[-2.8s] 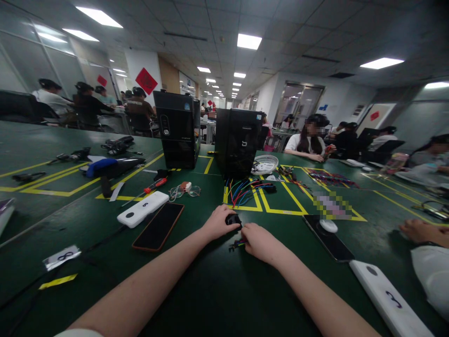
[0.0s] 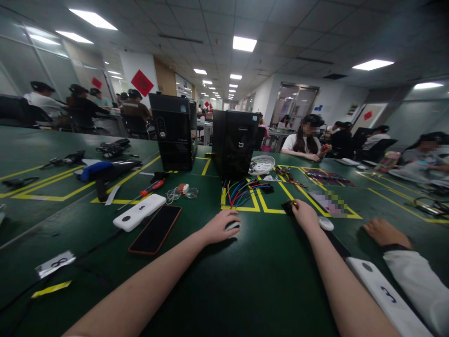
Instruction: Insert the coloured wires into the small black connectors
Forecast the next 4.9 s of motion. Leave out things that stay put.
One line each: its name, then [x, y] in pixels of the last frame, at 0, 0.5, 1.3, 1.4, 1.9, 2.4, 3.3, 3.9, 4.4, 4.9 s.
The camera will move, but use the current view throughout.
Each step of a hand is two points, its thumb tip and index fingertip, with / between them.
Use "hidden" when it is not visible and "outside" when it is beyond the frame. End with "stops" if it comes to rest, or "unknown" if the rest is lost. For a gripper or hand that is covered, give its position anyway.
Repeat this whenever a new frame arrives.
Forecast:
bunch of coloured wires: [295, 205] [293, 205] [294, 209] [294, 209] [295, 211] [297, 212] [296, 212] [295, 213] [298, 222] [303, 223]

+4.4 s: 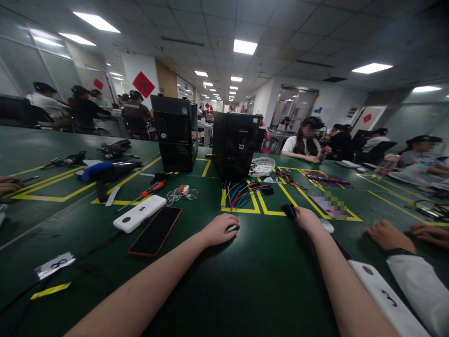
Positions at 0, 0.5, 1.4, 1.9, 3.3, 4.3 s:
small black connector: [288, 211] [288, 210] [287, 210] [286, 210] [233, 227] [233, 224]
bunch of coloured wires: [298, 224] [303, 225] [296, 219] [294, 213] [267, 232] [245, 238]
left hand: [237, 233]/[241, 228] [237, 233]/[241, 227] [237, 232]/[240, 227] [236, 232]/[240, 227] [238, 235]/[236, 224] [237, 231]/[235, 220]

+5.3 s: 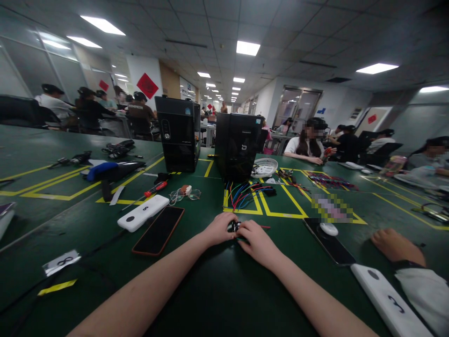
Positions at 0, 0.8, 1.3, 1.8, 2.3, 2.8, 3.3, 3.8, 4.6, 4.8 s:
small black connector: [233, 227] [233, 227] [233, 226] [237, 224] [237, 224] [237, 225] [237, 224] [261, 218] [293, 211] [293, 212]
bunch of coloured wires: [253, 230] [249, 239] [241, 244] [239, 247] [236, 255] [239, 259] [241, 238] [269, 222] [303, 209] [303, 210]
right hand: [241, 240]/[239, 237] [241, 226]/[239, 225] [242, 233]/[238, 232] [248, 246]/[246, 246] [244, 256]/[242, 255] [240, 254]/[241, 247] [246, 243]/[242, 239] [262, 223]/[269, 222] [299, 209]/[305, 211] [302, 209]/[302, 208]

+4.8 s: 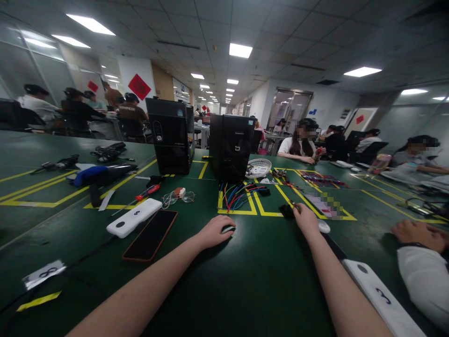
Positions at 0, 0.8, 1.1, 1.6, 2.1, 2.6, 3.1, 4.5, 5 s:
bunch of coloured wires: [295, 209] [293, 207] [293, 207] [293, 208] [292, 208] [292, 209] hidden [293, 219] [293, 216]
right hand: [295, 207]/[294, 207] [292, 206]/[293, 207] [292, 207]/[293, 208] [289, 208]/[289, 206] [287, 207]/[283, 205] [289, 206]/[286, 205] [288, 207]/[285, 204] [291, 207]/[288, 204] [292, 208]/[290, 204]

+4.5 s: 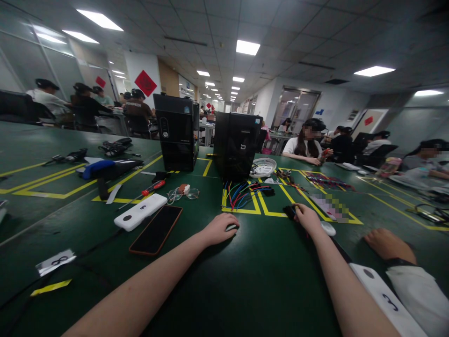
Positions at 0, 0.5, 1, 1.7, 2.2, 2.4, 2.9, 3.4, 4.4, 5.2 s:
small black connector: [290, 212] [290, 211] [290, 212] [291, 212] [290, 211] [290, 211] [290, 212] [233, 229] [232, 222] [231, 222]
bunch of coloured wires: [298, 220] [298, 217] [298, 217] [303, 224] [300, 220] [300, 220] [298, 215] [241, 229] [264, 226] [247, 228]
right hand: [297, 208]/[293, 204] [297, 209]/[295, 205] [297, 209]/[295, 205] [305, 209]/[306, 204] [300, 211]/[297, 211] [299, 211]/[297, 211] [297, 213]/[294, 215] [243, 228]/[235, 222] [240, 225]/[236, 225] [242, 227]/[238, 224]

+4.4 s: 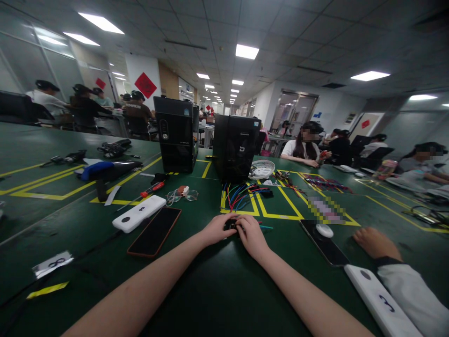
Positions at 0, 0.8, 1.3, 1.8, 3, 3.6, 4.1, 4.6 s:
bunch of coloured wires: [262, 227] [245, 230] [241, 237] [237, 239] [242, 244] [238, 246] [233, 242] [243, 229]
right hand: [239, 227]/[235, 227] [241, 229]/[237, 226] [244, 224]/[242, 225] [239, 235]/[237, 234] [244, 225]/[240, 226] [246, 248]/[241, 243] [244, 240]/[237, 239] [242, 231]/[245, 224]

